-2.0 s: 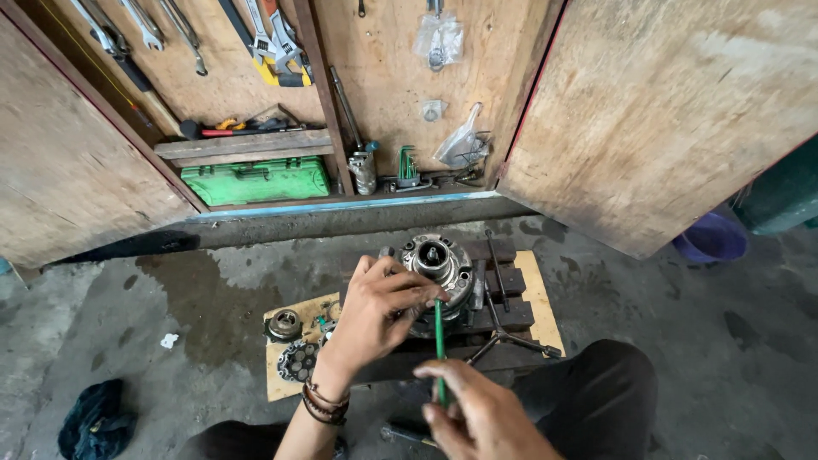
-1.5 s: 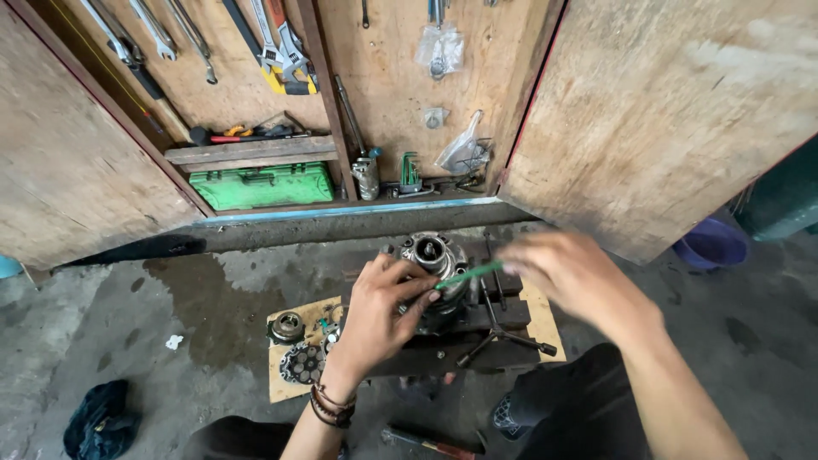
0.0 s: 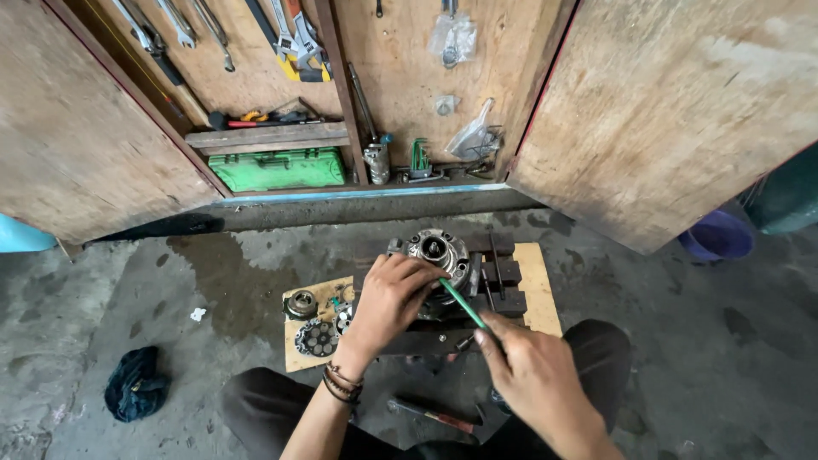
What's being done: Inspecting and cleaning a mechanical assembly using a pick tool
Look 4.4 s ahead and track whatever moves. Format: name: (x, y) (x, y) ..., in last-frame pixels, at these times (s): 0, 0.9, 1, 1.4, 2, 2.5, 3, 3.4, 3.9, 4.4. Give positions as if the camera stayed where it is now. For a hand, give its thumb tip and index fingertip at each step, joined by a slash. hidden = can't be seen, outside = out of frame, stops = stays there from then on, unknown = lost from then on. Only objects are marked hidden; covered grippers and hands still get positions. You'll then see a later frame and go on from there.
long green hex key: (464, 305) (437, 336) (435, 336) (432, 336) (465, 326) (464, 265) (453, 252) (470, 306) (437, 331) (429, 333)
left hand: (433, 287)/(446, 272) (423, 305)/(444, 290) (420, 306)/(442, 290) (418, 306)/(442, 288) (426, 301)/(442, 286) (438, 290)/(440, 286) (437, 289)/(438, 279) (431, 292)/(439, 279) (428, 297)/(445, 284) (426, 300)/(445, 285)
right hand: (484, 335)/(486, 319) (427, 390)/(418, 364) (425, 390)/(416, 365) (423, 386)/(411, 374) (485, 366)/(459, 359) (497, 243)/(491, 232) (470, 225)/(467, 211) (505, 339)/(501, 325) (426, 387)/(425, 366) (411, 384)/(416, 367)

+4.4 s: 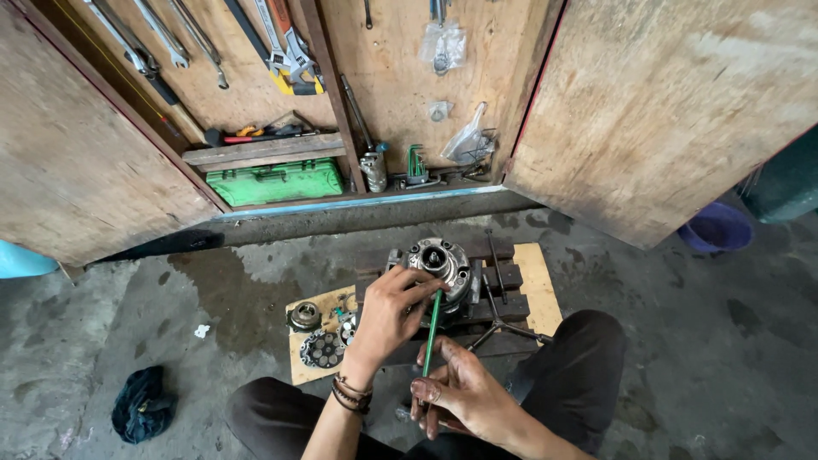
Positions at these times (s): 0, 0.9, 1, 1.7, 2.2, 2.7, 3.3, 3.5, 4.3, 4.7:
long green hex key: (432, 335) (438, 338) (468, 325) (457, 256) (471, 299) (434, 332) (424, 336) (414, 333) (467, 269) (456, 258)
right hand: (416, 387)/(420, 369) (425, 394)/(425, 381) (492, 363)/(482, 349) (473, 233)/(467, 220) (515, 319)/(506, 314) (422, 383)/(421, 372) (402, 380)/(397, 369) (381, 377)/(382, 372) (500, 246)/(494, 239) (470, 234)/(466, 220)

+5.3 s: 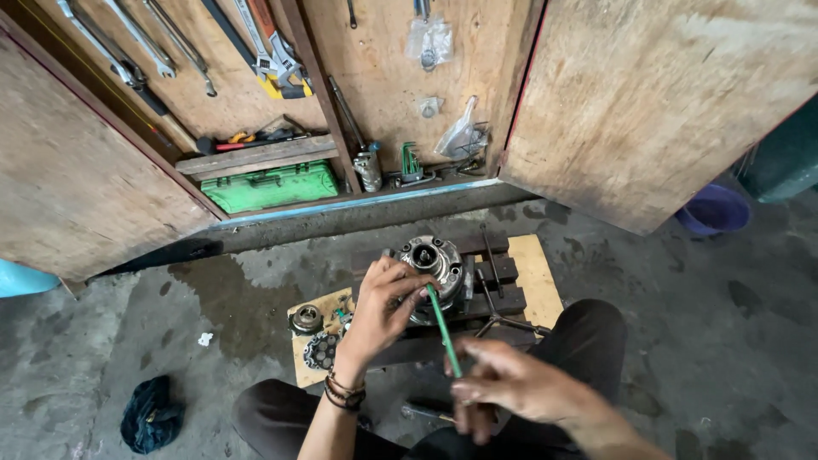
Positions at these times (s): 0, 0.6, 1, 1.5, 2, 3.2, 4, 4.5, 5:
long green hex key: (445, 332) (420, 330) (415, 329) (406, 327) (454, 328) (469, 286) (418, 331) (410, 332) (406, 331)
right hand: (459, 390)/(449, 375) (404, 384)/(402, 371) (391, 378)/(388, 368) (372, 372)/(374, 371) (473, 385)/(461, 374) (519, 297)/(506, 284) (399, 387)/(398, 382) (387, 381)/(385, 382) (371, 379)/(369, 379)

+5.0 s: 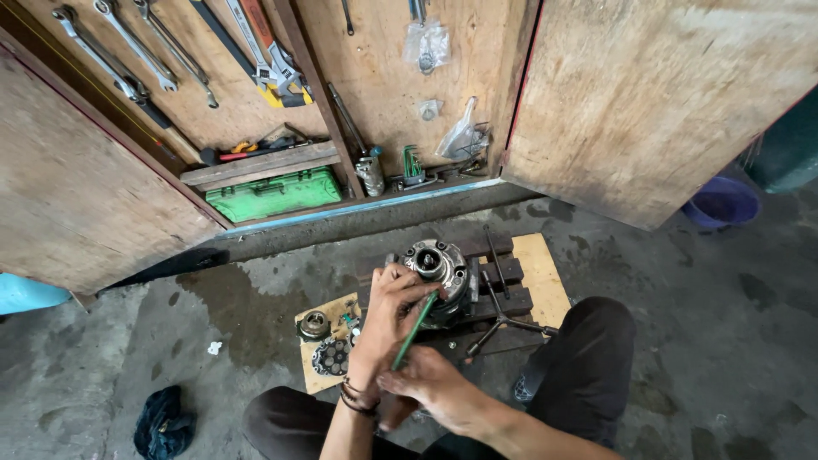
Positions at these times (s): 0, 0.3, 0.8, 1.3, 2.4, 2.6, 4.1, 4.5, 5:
long green hex key: (413, 333) (472, 315) (455, 256) (454, 259) (420, 332) (413, 332) (454, 327) (463, 270) (448, 256)
right hand: (379, 382)/(377, 383) (511, 354)/(496, 335) (473, 235)/(469, 219) (479, 231)/(478, 216) (408, 378)/(406, 372) (393, 377)/(389, 367) (471, 367)/(452, 364) (495, 246)/(492, 245) (464, 222)/(463, 215)

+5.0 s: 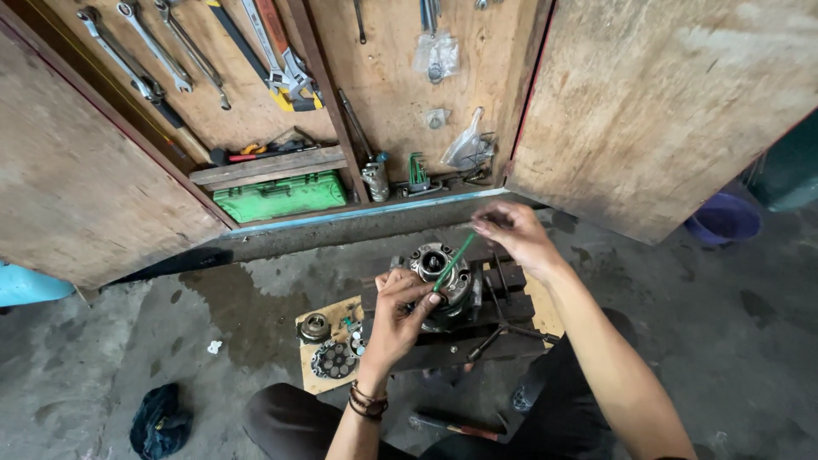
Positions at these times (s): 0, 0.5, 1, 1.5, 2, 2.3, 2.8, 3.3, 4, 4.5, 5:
long green hex key: (455, 258) (458, 342) (430, 337) (426, 339) (468, 272) (452, 259) (476, 311) (431, 338) (415, 336) (477, 280) (450, 256)
right hand: (471, 225)/(471, 219) (477, 392)/(459, 382) (419, 385)/(416, 380) (410, 384)/(411, 384) (501, 244)/(496, 243) (466, 224)/(464, 214) (517, 336)/(501, 322) (424, 393)/(421, 387) (390, 381)/(386, 375) (517, 267)/(512, 267) (452, 220)/(450, 211)

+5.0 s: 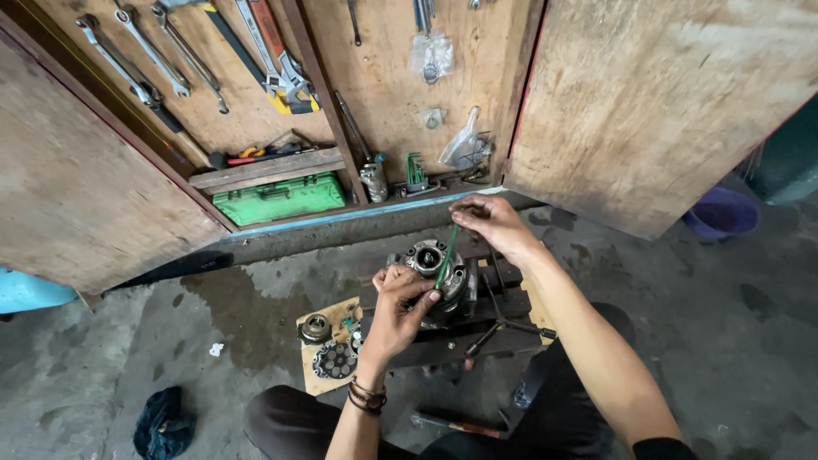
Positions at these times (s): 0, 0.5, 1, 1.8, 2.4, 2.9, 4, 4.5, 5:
long green hex key: (449, 253) (472, 279) (448, 341) (426, 336) (458, 258) (452, 254) (430, 339) (421, 336) (470, 275)
right hand: (450, 218)/(449, 209) (512, 266)/(503, 272) (457, 383)/(444, 368) (413, 377)/(414, 373) (479, 224)/(477, 217) (470, 214)/(465, 208) (422, 394)/(419, 383) (404, 380)/(396, 371) (507, 257)/(504, 255)

